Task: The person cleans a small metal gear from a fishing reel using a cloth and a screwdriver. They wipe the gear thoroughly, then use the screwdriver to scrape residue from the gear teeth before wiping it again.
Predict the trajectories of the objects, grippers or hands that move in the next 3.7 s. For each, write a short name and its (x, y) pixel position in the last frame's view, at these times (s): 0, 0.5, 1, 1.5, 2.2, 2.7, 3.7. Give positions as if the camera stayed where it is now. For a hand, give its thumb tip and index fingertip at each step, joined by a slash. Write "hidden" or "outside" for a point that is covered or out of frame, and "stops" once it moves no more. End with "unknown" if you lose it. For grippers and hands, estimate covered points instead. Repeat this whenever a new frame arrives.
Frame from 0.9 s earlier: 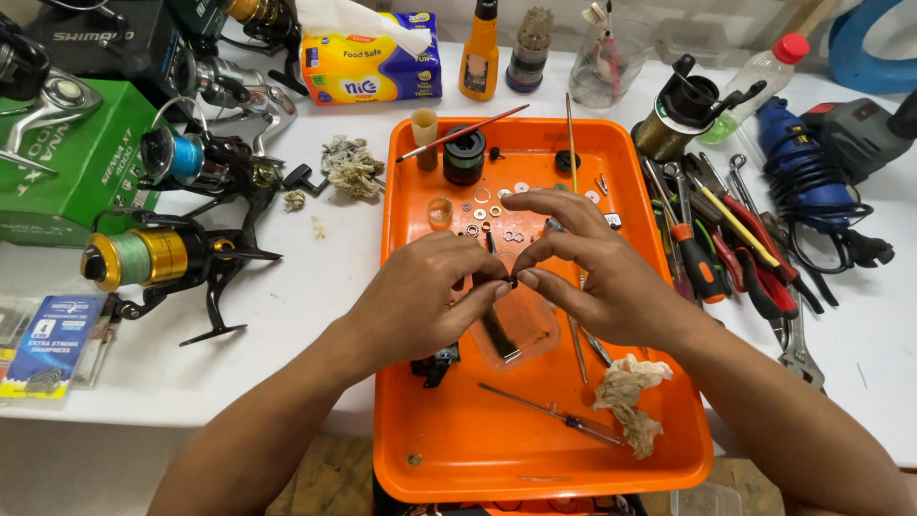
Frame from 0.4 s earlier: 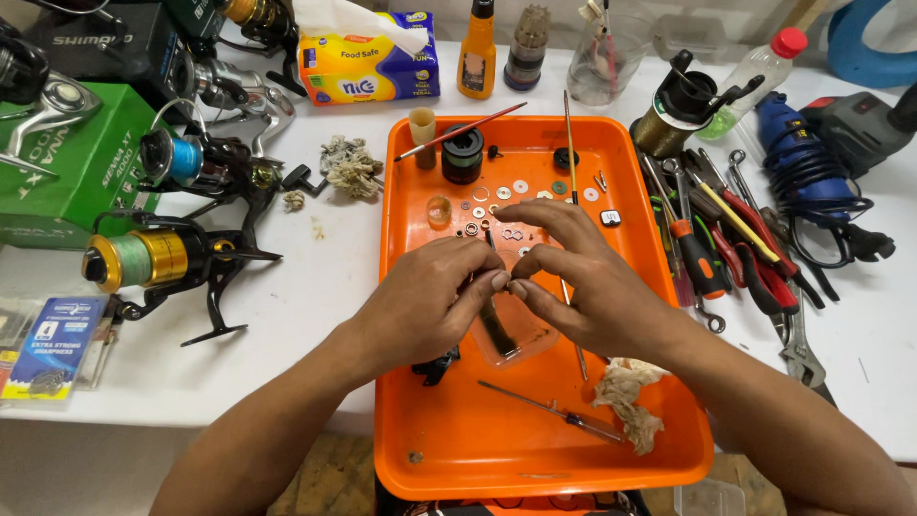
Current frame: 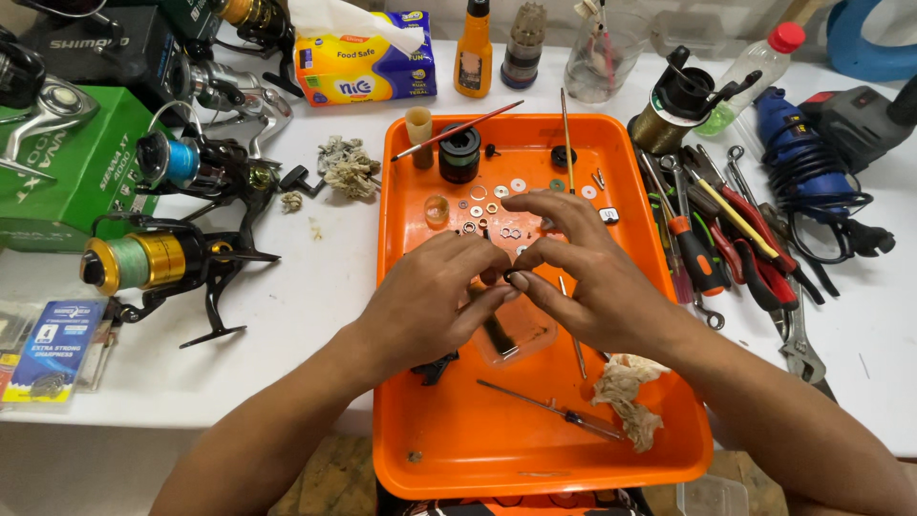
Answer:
crumpled stained beige cloth: (626, 396) (626, 396) (626, 396) (626, 396) (637, 359) (519, 301) (522, 299)
left hand: (510, 289)/(507, 276) (507, 283)/(507, 277) (511, 284)/(513, 281) (511, 284)/(505, 283) (509, 283)/(498, 290) (509, 276)/(511, 281) (529, 298)/(520, 257)
right hand: (515, 276)/(521, 274) (514, 286)/(517, 265) (520, 274)/(525, 272) (634, 372)/(624, 352) (678, 342)/(706, 358) (523, 288)/(534, 286) (527, 284)/(521, 278)

